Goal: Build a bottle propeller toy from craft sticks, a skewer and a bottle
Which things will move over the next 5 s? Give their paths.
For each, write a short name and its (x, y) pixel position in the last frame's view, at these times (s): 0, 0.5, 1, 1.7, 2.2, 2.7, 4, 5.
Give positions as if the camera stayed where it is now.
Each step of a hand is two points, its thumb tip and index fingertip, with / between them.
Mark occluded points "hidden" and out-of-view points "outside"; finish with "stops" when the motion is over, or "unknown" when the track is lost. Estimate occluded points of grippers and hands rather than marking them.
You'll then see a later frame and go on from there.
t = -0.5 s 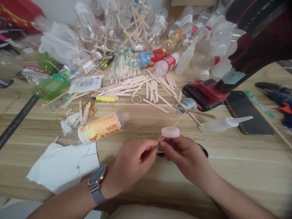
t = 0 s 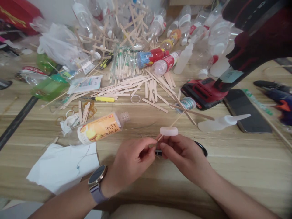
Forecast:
skewer with craft-stick propeller and white bottle cap: (169, 131) (170, 132) (171, 132) (171, 132) (168, 130) (170, 132) (163, 129) (166, 132)
thin green string: (139, 129) (139, 129) (140, 129) (140, 129) (140, 129) (142, 129) (156, 141) (158, 145)
right hand: (159, 144)/(157, 146) (158, 144)/(156, 146) (159, 142)/(158, 148) (158, 143)/(157, 149) (157, 143)/(156, 147) (158, 142)/(160, 148) (159, 140)/(157, 145) (158, 141)/(162, 150)

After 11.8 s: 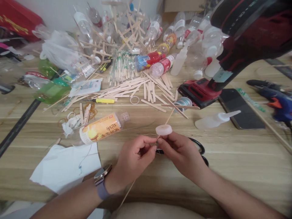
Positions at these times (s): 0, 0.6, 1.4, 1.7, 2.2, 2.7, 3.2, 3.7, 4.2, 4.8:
clear plastic bottle with orange label: (101, 128) (101, 128) (101, 128) (101, 128) (98, 127) (75, 141) (98, 147) (117, 140) (117, 138) (111, 138)
skewer with craft-stick propeller and white bottle cap: (164, 130) (163, 129) (179, 118) (179, 120) (264, 80) hidden (217, 33) (190, 61) (184, 59) (145, 84)
thin green string: (157, 142) (156, 141) (161, 145) (161, 149) (191, 120) (198, 79) (161, 90) (160, 96) (158, 94) (146, 111)
left hand: (154, 147)/(157, 143) (154, 147)/(156, 143) (160, 153)/(158, 154) (121, 134)/(118, 129) (95, 138)/(94, 120) (77, 151)/(66, 132) (96, 177)/(102, 138) (119, 146)/(128, 136) (113, 141)/(128, 131) (108, 137)/(129, 122)
right hand: (158, 139)/(161, 147) (157, 138)/(160, 147) (171, 125)/(169, 128) (171, 128)/(169, 129) (231, 91)/(214, 98) unknown

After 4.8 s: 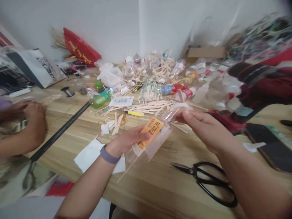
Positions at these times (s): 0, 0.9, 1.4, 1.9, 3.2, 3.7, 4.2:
clear plastic bottle with orange label: (150, 139) (151, 130) (146, 123) (152, 128) (161, 150) (180, 153) (173, 152)
skewer with craft-stick propeller and white bottle cap: (180, 106) (160, 100) (150, 96) (158, 99) (177, 118) (201, 135) (192, 126)
thin green string: (176, 126) (159, 142) (168, 145) (176, 149) hidden hidden hidden
left hand: (154, 135)/(162, 132) (147, 133)/(159, 121) (142, 120)/(150, 118) (145, 127)/(157, 126) (168, 149)/(172, 139) unknown
right hand: (179, 112)/(172, 120) (162, 164)/(151, 156) unknown

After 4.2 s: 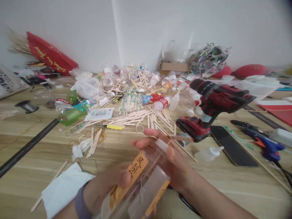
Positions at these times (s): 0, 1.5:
clear plastic bottle with orange label: (142, 182) (121, 154)
skewer with craft-stick propeller and white bottle cap: (162, 145) (125, 118)
left hand: (138, 178)/(161, 180) (117, 141)/(132, 142)
right hand: (163, 145)/(148, 135) (163, 158)/(158, 172)

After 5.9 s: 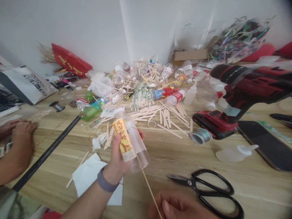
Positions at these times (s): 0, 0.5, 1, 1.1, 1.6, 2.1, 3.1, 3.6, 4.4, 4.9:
clear plastic bottle with orange label: (130, 143) (131, 143) (133, 147) (131, 146) (129, 144) (118, 138) (143, 155) (132, 145) (140, 149) (143, 153)
skewer with craft-stick propeller and white bottle cap: (120, 113) (122, 113) (132, 114) (132, 114) (131, 112) (118, 107) (154, 124) (140, 114) (149, 119) (153, 122)
thin green string: (156, 140) (158, 142) (147, 139) (146, 143) (177, 146) (183, 135) (173, 159) (189, 143) (172, 153) (169, 159)
left hand: (120, 132)/(136, 130) (122, 133)/(137, 129) (129, 130)/(143, 138) (128, 130)/(142, 135) (124, 131)/(139, 132) (109, 124)/(128, 125) (142, 144)/(152, 149) (130, 132)/(142, 135) (136, 137)/(149, 142) (143, 140)/(155, 148)

